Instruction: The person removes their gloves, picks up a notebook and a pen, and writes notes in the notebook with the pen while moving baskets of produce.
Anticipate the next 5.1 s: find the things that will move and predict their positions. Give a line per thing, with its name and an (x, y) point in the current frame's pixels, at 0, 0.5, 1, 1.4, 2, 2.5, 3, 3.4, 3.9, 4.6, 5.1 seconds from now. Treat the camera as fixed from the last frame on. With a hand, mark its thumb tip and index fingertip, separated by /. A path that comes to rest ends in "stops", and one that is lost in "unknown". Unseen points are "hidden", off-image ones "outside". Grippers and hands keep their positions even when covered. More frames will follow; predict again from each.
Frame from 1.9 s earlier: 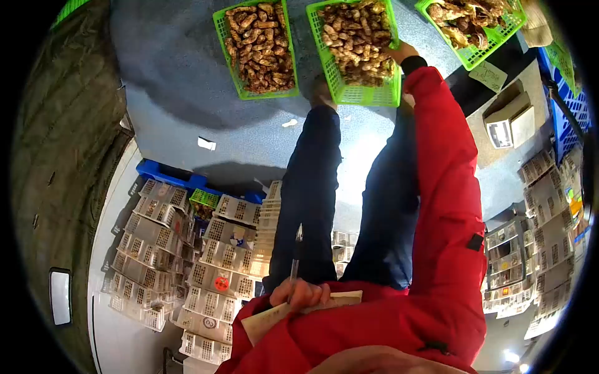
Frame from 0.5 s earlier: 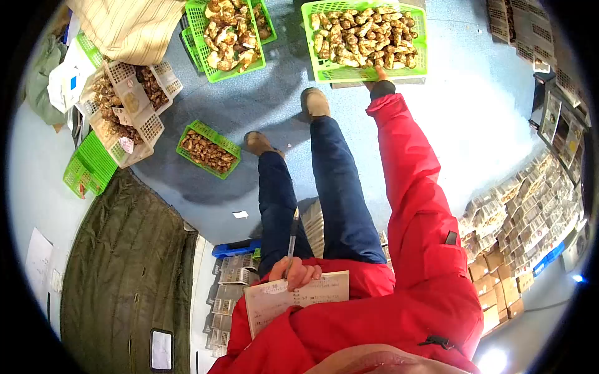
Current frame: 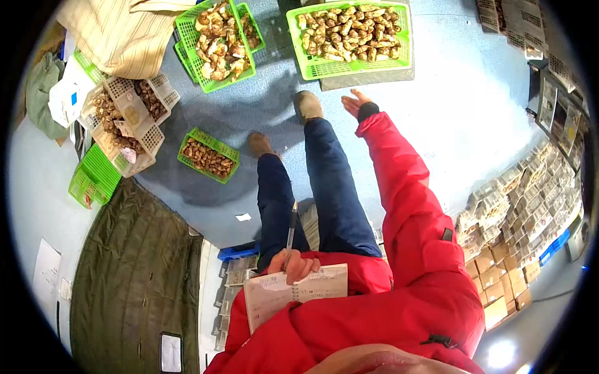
green basket of small mushrooms: (350, 37) (350, 37) (358, 24) (359, 16) stops
spiral notebook: (295, 291) (286, 293) (288, 290) (283, 309) (275, 355) (276, 357) (256, 368) outside (227, 362) (229, 358) (230, 356)
clear pen with black grip: (290, 237) (282, 239) (283, 236) (277, 253) (265, 317) (263, 322) outside outside outside outside outside
left hand: (284, 248)/(286, 271) (277, 253)/(278, 275) (277, 250)/(280, 272) (271, 265)/(273, 289) (263, 320)/(266, 341) (260, 323)/(267, 345) (224, 349)/(240, 365) (198, 368)/outside (186, 354)/(204, 366) (192, 354)/(205, 359) (193, 351)/(205, 356)
right hand: (355, 86)/(352, 89) (359, 78)/(351, 84) (370, 44)/(364, 45) (329, 132)/(324, 120) (272, 309)/(259, 312) (266, 313)/(262, 313) outside/(293, 368) outside outside outside/(272, 373) (271, 372)/(275, 369)

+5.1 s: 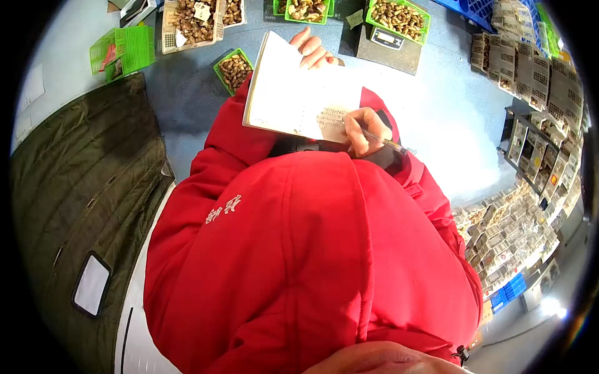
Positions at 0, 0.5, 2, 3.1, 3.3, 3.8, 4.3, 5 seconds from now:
green basket of small mushrooms: (398, 19) (398, 19) (398, 19) (395, 23) (374, 30) (279, 62) (261, 52) (265, 37)
spiral notebook: (302, 93) (304, 95) (337, 103) (340, 98) (326, 106) (280, 124) (253, 114) (273, 72)
clear pen with black grip: (382, 140) (382, 141) (351, 64) (329, 79) (315, 80) (273, 104) (249, 104) (267, 70)
left hand: (310, 31)/(302, 53) (312, 32)/(302, 54) (351, 50)/(355, 67) (331, 85)/(336, 89) (320, 89)/(324, 95) (276, 110)/(276, 117) (250, 109)/(250, 114) (267, 72)/(269, 73)
right hand: (349, 119)/(350, 123) (350, 121)/(351, 125) (346, 52)/(347, 35) (395, 35)/(393, 35) (380, 50)/(380, 50) (300, 56)/(302, 52) (276, 46)/(280, 43) outside

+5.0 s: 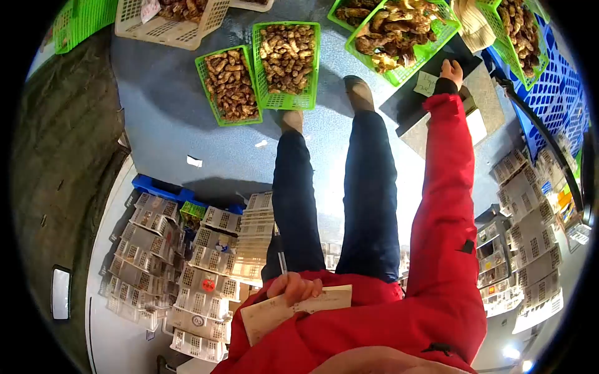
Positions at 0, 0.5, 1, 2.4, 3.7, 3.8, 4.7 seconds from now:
green basket of large mushrooms: (401, 34) (398, 35) (451, 128) (484, 189) stops
spiral notebook: (294, 309) (343, 314) (366, 335) (339, 365) outside stops
clear pen with black grip: (282, 257) (326, 257) (369, 276) (367, 326) outside outside outside
left hand: (281, 273)/(286, 298) (326, 278)/(331, 302) (363, 292)/(364, 318) (364, 334)/(355, 352) outside outside outside
right hand: (439, 57)/(444, 57) (418, 57)/(423, 60) (444, 150)/(442, 146) (357, 320)/(363, 321) outside outside outside

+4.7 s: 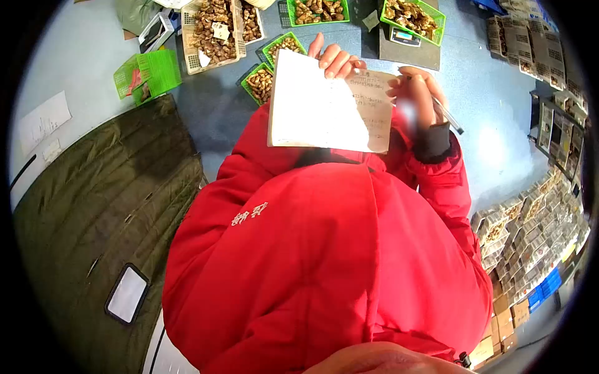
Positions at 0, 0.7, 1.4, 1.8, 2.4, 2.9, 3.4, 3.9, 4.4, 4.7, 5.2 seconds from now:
spiral notebook: (329, 106) (332, 106) (338, 112) (337, 107) (335, 105) (336, 103) (340, 103) (340, 101) (341, 98) (339, 101) (343, 104)
clear pen with black grip: (436, 103) (423, 120) (403, 112) (405, 109) (405, 107) (411, 106) (422, 106) (407, 111) (390, 116) (398, 124) (377, 125)
left hand: (323, 38)/(320, 67) (320, 38)/(320, 68) (333, 43)/(327, 71) (336, 41)/(332, 68) (337, 40)/(331, 67) (337, 38)/(334, 64) (343, 37)/(353, 54) (346, 37)/(356, 53) (345, 38)/(358, 50) (347, 36)/(358, 49) (346, 40)/(356, 55)
right hand: (419, 77)/(401, 72) (407, 98)/(405, 83) (391, 93)/(390, 80) (394, 92)/(393, 81) (394, 88)/(392, 79) (395, 87)/(394, 81) (402, 91)/(398, 85) (400, 100)/(384, 98) (386, 105)/(367, 99) (375, 105)/(363, 95) (362, 120)/(349, 103)

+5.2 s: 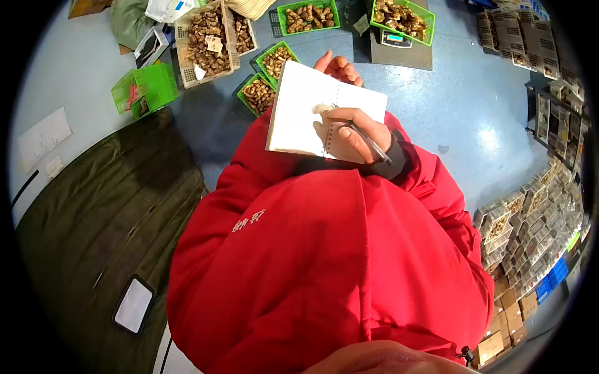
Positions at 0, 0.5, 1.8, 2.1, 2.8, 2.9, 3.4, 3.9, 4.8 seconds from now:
spiral notebook: (329, 116) (330, 116) (385, 126) (382, 128) (375, 118) (374, 117) (376, 116) (375, 115) (381, 110)
clear pen with black grip: (363, 136) (371, 131) hidden (446, 148) (389, 151) (389, 150) (391, 147) (402, 150) (442, 116)
left hand: (331, 52)/(341, 66) (330, 53)/(331, 75) (349, 128)/(350, 107) (346, 131)/(348, 111) (342, 136)/(349, 113) (342, 136)/(349, 110) (343, 135)/(350, 109) (343, 135)/(349, 111) (341, 120)/(344, 97)
right hand: (347, 131)/(335, 115) (353, 123)/(338, 113) (439, 118)/(434, 110) (437, 127)/(423, 128) (363, 132)/(362, 135) (362, 131)/(362, 135) (365, 129)/(364, 133) (375, 125)/(371, 128) (422, 104)/(421, 97)

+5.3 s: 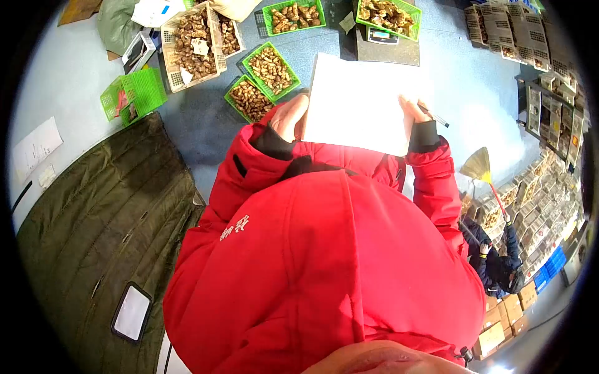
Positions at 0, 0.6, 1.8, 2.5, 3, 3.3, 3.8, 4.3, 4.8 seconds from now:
spiral notebook: (361, 104) (361, 105) (347, 83) (346, 89) (344, 86) (344, 82) (326, 84) (316, 82) (317, 84)
clear pen with black grip: (426, 111) (426, 111) (418, 100) (416, 98) (415, 97) (415, 94) (403, 93) (399, 98) (397, 100)
left hand: (300, 97)/(320, 97) (303, 99)/(313, 96) (338, 120)/(339, 101) (284, 89)/(298, 83) (316, 107)/(316, 80) (309, 100)/(314, 77) (330, 110)/(330, 98) (329, 117)/(336, 106) (331, 120)/(337, 103)
right hand: (407, 101)/(411, 102) (405, 101)/(409, 98) (396, 87)/(397, 83) (394, 86)/(395, 85) (393, 82)/(392, 77) (390, 78)/(385, 74) (369, 81)/(362, 73) (381, 78)/(365, 78) (368, 87)/(366, 87)

